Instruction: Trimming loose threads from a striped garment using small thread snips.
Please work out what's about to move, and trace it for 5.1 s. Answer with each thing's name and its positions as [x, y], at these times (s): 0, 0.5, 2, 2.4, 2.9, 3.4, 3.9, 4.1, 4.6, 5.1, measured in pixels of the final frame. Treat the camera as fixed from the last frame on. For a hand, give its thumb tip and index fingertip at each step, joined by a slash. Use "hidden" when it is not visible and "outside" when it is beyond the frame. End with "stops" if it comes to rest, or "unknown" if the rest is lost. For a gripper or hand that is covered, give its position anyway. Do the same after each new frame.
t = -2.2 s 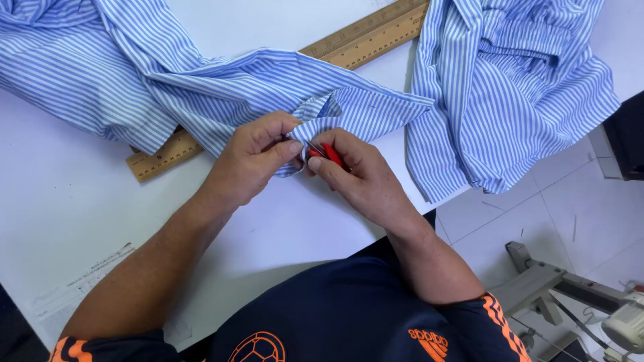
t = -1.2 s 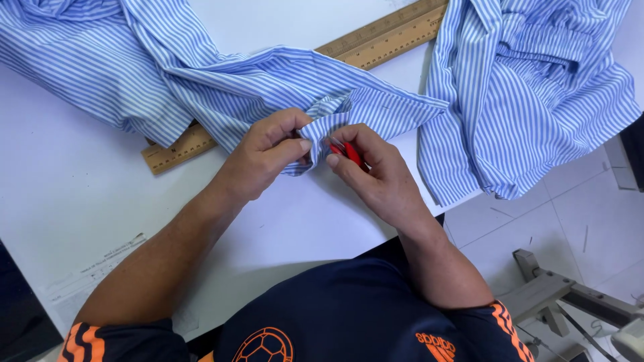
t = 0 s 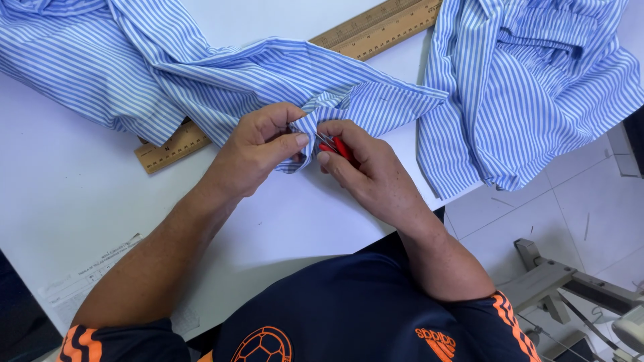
red thread snips: [336, 148] [333, 146] [341, 147] [340, 151] [393, 137] [386, 147] [380, 156] [382, 153] stops
blue and white striped garment: [214, 77] [215, 77] [222, 75] [219, 81] [220, 86] [221, 90] [226, 97] [231, 95] [230, 97] [234, 94]
left hand: [308, 139]/[314, 133] [303, 129]/[310, 135] [313, 135]/[315, 143] [313, 139]/[314, 146] [307, 136]/[311, 140] [311, 139]/[304, 152] [310, 146]/[311, 151] [313, 149]/[314, 156] stops
right hand: [322, 155]/[312, 133] [320, 156]/[309, 136] [326, 157]/[327, 132] [325, 158]/[328, 136] [386, 132]/[395, 66] unknown

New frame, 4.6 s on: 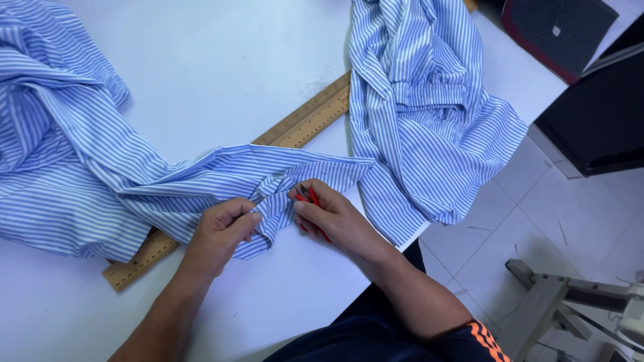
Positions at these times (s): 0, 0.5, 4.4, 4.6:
red thread snips: [309, 203] [312, 202] hidden [381, 7]
blue and white striped garment: [173, 193] [176, 189] [204, 177] [203, 176]

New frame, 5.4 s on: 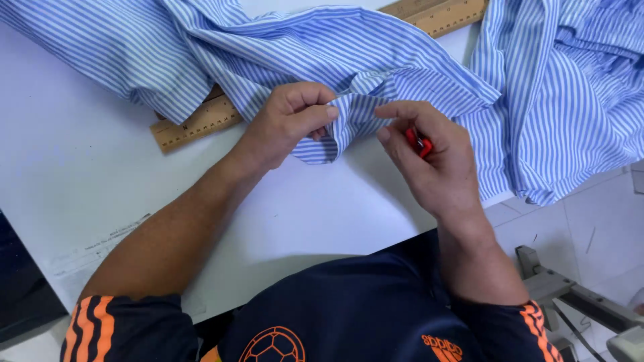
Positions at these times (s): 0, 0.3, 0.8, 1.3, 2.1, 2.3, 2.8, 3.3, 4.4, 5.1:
red thread snips: [419, 142] [393, 120] [395, 129] [361, 145] [363, 144] [363, 145] [361, 141] stops
left hand: [337, 111]/[337, 122] [332, 113]/[335, 120] [331, 113]/[333, 122] [335, 119]/[336, 131] [338, 120]/[339, 131] [338, 123]/[339, 134] [333, 118]/[336, 131] [335, 120]/[335, 132] [337, 120]/[338, 134] [340, 124]/[340, 136]
right hand: [382, 130]/[379, 117] [363, 109]/[358, 102] [379, 127]/[391, 117] [346, 146]/[349, 140] [345, 148]/[352, 138] [345, 150]/[350, 143] [342, 144]/[348, 137] [342, 146]/[353, 134] [340, 144]/[353, 133] [341, 144]/[351, 127]

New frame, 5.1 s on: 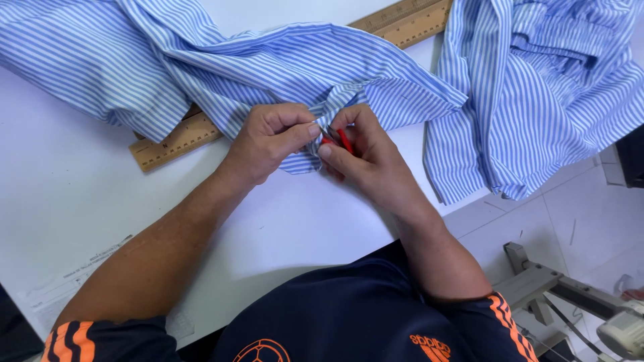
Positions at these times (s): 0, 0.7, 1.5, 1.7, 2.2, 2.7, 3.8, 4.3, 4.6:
red thread snips: [339, 142] [356, 137] [349, 142] [351, 143] [349, 141] [349, 155] [382, 118] [389, 132] [350, 153]
blue and white striped garment: [223, 72] [225, 64] [223, 67] [225, 66] [229, 67] [231, 65] [235, 63] [233, 64] [237, 67]
right hand: [322, 148]/[332, 131] [340, 146]/[345, 126] [335, 151]/[332, 122] [337, 151]/[333, 122] [333, 148]/[332, 120] [335, 150]/[333, 116] [360, 122]/[369, 73] [374, 127]/[383, 113] [335, 158]/[338, 143]

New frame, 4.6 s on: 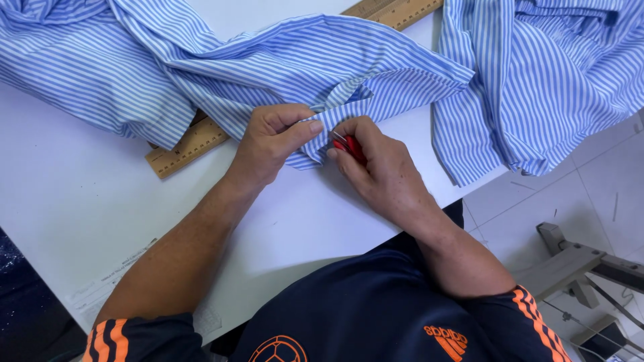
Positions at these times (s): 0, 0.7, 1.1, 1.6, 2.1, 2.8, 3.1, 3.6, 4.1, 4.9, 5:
red thread snips: [348, 146] [347, 145] [345, 143] [355, 162] [368, 123] [370, 113] [342, 166] [353, 146] [344, 149] stops
blue and white striped garment: [224, 75] [222, 77] [221, 79] [227, 72] [214, 85] [209, 86] [213, 86] [212, 85] [215, 84] [213, 88] [213, 89]
left hand: [318, 125]/[318, 138] [318, 125]/[320, 140] [320, 124]/[320, 139] [328, 126]/[326, 137] [315, 131]/[319, 139] [310, 126]/[312, 140] [310, 121]/[304, 148] [307, 121]/[302, 145] [308, 119]/[298, 150] [306, 126]/[305, 149] [307, 128]/[308, 148]
right hand: [333, 153]/[335, 138] [332, 152]/[336, 139] [327, 149]/[334, 135] [341, 149]/[346, 125] [352, 129]/[364, 104] [342, 108]/[345, 88] [321, 148]/[307, 134] [337, 149]/[342, 140] [330, 155]/[328, 139] [325, 154]/[331, 136] [324, 156]/[330, 138]

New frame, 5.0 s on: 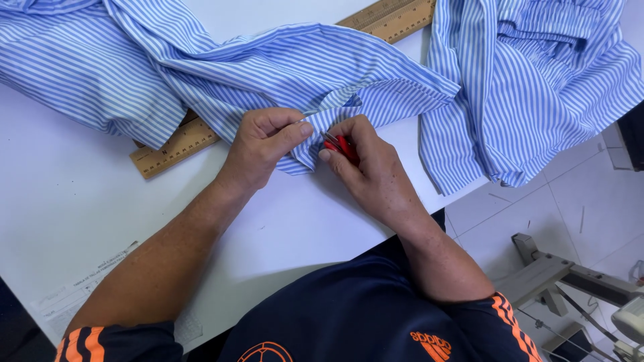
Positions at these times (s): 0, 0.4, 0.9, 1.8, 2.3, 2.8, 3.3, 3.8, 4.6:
red thread snips: [341, 146] [340, 145] [340, 146] [341, 149] [353, 142] [379, 111] [381, 114] [345, 150] [343, 146]
left hand: [309, 124]/[308, 144] [307, 125]/[310, 139] [307, 124]/[311, 138] [317, 126]/[317, 141] [322, 129]/[321, 143] [322, 132]/[326, 132] stops
right hand: [325, 153]/[332, 136] [325, 152]/[333, 137] [325, 153]/[332, 138] [328, 151]/[333, 128] [341, 141]/[348, 121] [355, 118]/[367, 93] [363, 114]/[372, 103] [334, 154]/[333, 138] [328, 150]/[336, 131]

